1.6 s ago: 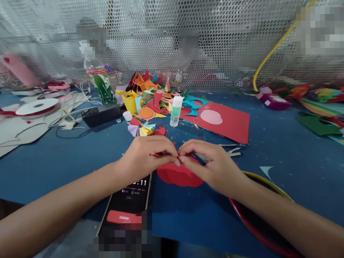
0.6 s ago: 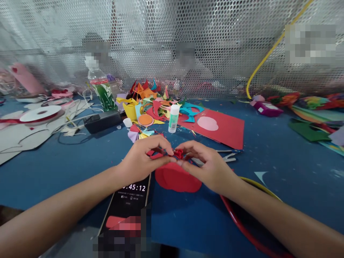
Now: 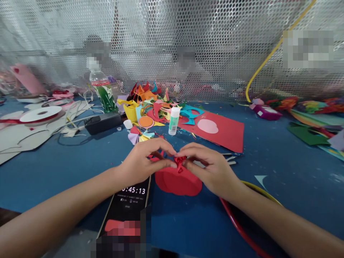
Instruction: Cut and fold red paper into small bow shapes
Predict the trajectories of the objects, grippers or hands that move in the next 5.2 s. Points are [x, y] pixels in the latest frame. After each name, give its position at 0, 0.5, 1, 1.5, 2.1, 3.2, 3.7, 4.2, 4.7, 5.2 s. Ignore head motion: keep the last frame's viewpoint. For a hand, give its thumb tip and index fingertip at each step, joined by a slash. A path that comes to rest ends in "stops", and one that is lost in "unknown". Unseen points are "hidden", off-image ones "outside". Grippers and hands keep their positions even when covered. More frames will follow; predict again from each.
small folded red paper bow: [180, 163] [177, 160] [175, 159] [175, 152] [173, 160] [175, 152] [176, 154] [173, 157] [176, 160] [174, 164]
smartphone showing a timer: [127, 204] [127, 204] [127, 204] [127, 204] [127, 204] [129, 205] [106, 188] [104, 196] stops
left hand: [175, 164]/[176, 156] [172, 162]/[173, 161] [169, 161]/[177, 160] [170, 150]/[179, 142] [175, 163]/[176, 159] [157, 171]/[145, 164] [136, 162]/[132, 155] [157, 142]/[149, 145] [169, 165]/[172, 159] [166, 167]/[174, 154]
right hand: [184, 159]/[175, 159] [181, 165]/[181, 159] [183, 160]/[180, 160] [184, 157]/[180, 158] [180, 161]/[175, 165] [185, 156]/[183, 160] [186, 157]/[185, 161] [184, 161]/[181, 164] [183, 163]/[183, 160] [179, 167]/[178, 164]

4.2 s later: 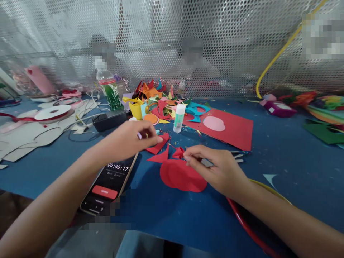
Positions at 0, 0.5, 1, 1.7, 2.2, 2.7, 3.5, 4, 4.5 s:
small folded red paper bow: [178, 153] [181, 156] [180, 159] [181, 156] [182, 156] [179, 163] [181, 163] [183, 166] [182, 171]
left hand: [162, 138]/[154, 141] [174, 160]/[177, 154] [172, 162]/[179, 150] [172, 157]/[182, 144] [170, 155]/[177, 155] [171, 162]/[182, 158] [175, 163]/[181, 157] [172, 164]/[183, 166] [169, 166]/[183, 177]
right hand: [190, 157]/[186, 159] [189, 159]/[189, 155] [184, 162]/[184, 160] [186, 163]/[185, 160] [191, 160]/[184, 155] [185, 165]/[180, 163] [187, 163]/[183, 165] [185, 165]/[182, 167] [184, 169]/[180, 174]

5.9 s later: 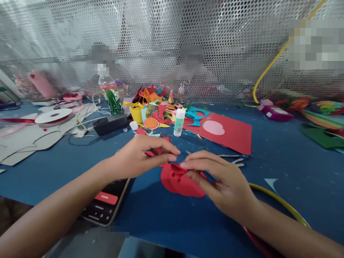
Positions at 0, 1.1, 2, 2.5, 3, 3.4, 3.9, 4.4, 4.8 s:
small folded red paper bow: [177, 171] [178, 169] [200, 141] stops
smartphone showing a timer: [111, 191] [111, 191] [115, 188] [113, 172] [112, 169] stops
red paper circle: [191, 186] [191, 186] [191, 186] [195, 185] [202, 163] [188, 151] [216, 150] [211, 160] [213, 161]
left hand: [174, 160]/[179, 156] [177, 177]/[175, 174] [136, 178]/[116, 144] [134, 165]/[114, 138] [198, 160]/[191, 144] [183, 140]/[180, 141] [231, 166]/[218, 141] [214, 166]/[213, 159] [216, 167]/[214, 158]
right hand: [190, 170]/[180, 168] [185, 173]/[181, 175] [204, 138]/[204, 137] [194, 196]/[184, 169] [189, 167]/[186, 147] [207, 150]/[197, 144] [214, 145]/[218, 136] [210, 161]/[208, 156] [213, 162]/[210, 157]

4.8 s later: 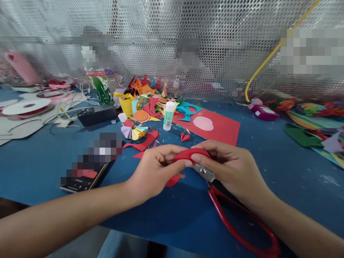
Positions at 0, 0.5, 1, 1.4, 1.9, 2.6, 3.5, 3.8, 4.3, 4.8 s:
red paper circle: [191, 155] [189, 160] [188, 163] [186, 155] [192, 149] [183, 159] [187, 158] [188, 159] [186, 166] [191, 159]
left hand: [194, 161]/[194, 152] [193, 168]/[193, 161] [185, 170]/[185, 145] [179, 164]/[185, 139] [191, 153]/[193, 148] [187, 160]/[182, 156] [193, 168]/[188, 166] [191, 167]/[190, 167] [192, 176]/[185, 181] [189, 171]/[194, 172]
right hand: [192, 156]/[191, 151] [193, 159]/[191, 158] [188, 169]/[183, 164] [196, 153]/[185, 143] [200, 151]/[188, 140] [200, 164]/[187, 166] [192, 161]/[195, 152] [192, 160]/[195, 153] [189, 164]/[192, 159] [192, 159]/[189, 143]

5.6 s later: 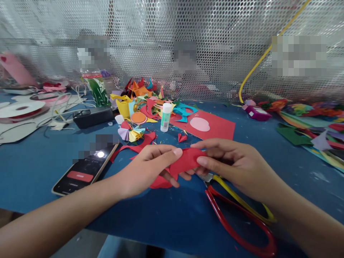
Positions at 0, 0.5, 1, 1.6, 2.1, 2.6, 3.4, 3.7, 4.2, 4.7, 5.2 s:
red paper circle: [185, 161] [188, 165] [192, 171] [195, 171] [194, 170] [195, 171] [196, 175] [189, 163] [192, 158] [182, 150] [188, 166]
left hand: [185, 151]/[198, 164] [184, 151]/[196, 165] [181, 162]/[182, 162] [186, 165]/[184, 167] [187, 165]/[186, 169] [186, 169]/[193, 169] [186, 169]/[191, 165] [177, 156]/[185, 154] [195, 169]/[191, 154] [179, 149]/[176, 142] [182, 159]/[180, 144]
right hand: [197, 159]/[189, 148] [200, 161]/[191, 151] [194, 165]/[189, 159] [195, 165]/[188, 160] [196, 165]/[188, 161] [200, 166]/[194, 160] [194, 163]/[192, 160] [193, 160]/[191, 154] [191, 164]/[189, 153] [191, 157]/[185, 153] [190, 156]/[185, 154]

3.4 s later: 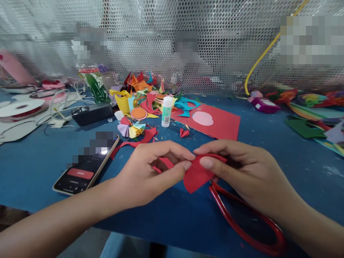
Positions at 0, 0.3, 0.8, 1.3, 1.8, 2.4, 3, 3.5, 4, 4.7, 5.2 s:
red paper circle: [199, 172] [191, 159] [194, 154] [183, 145] [191, 162] [188, 161] [186, 163] [187, 164] [187, 163] [182, 161] [187, 152]
left hand: [188, 165]/[193, 161] [179, 152]/[187, 149] [198, 166]/[194, 150] [180, 144]/[177, 137] [184, 155]/[182, 139] [190, 154]/[187, 147] [185, 152]/[184, 147] [186, 155]/[187, 151] [181, 156]/[193, 155] [179, 145]/[175, 143] [181, 158]/[187, 144]
right hand: [197, 159]/[195, 156] [196, 156]/[193, 149] [194, 160]/[191, 148] [193, 153]/[187, 148] [193, 152]/[187, 150] [198, 156]/[185, 153] [193, 153]/[184, 150] [193, 154]/[183, 152] [192, 153]/[187, 159] [188, 154]/[189, 161] [190, 159]/[194, 163]

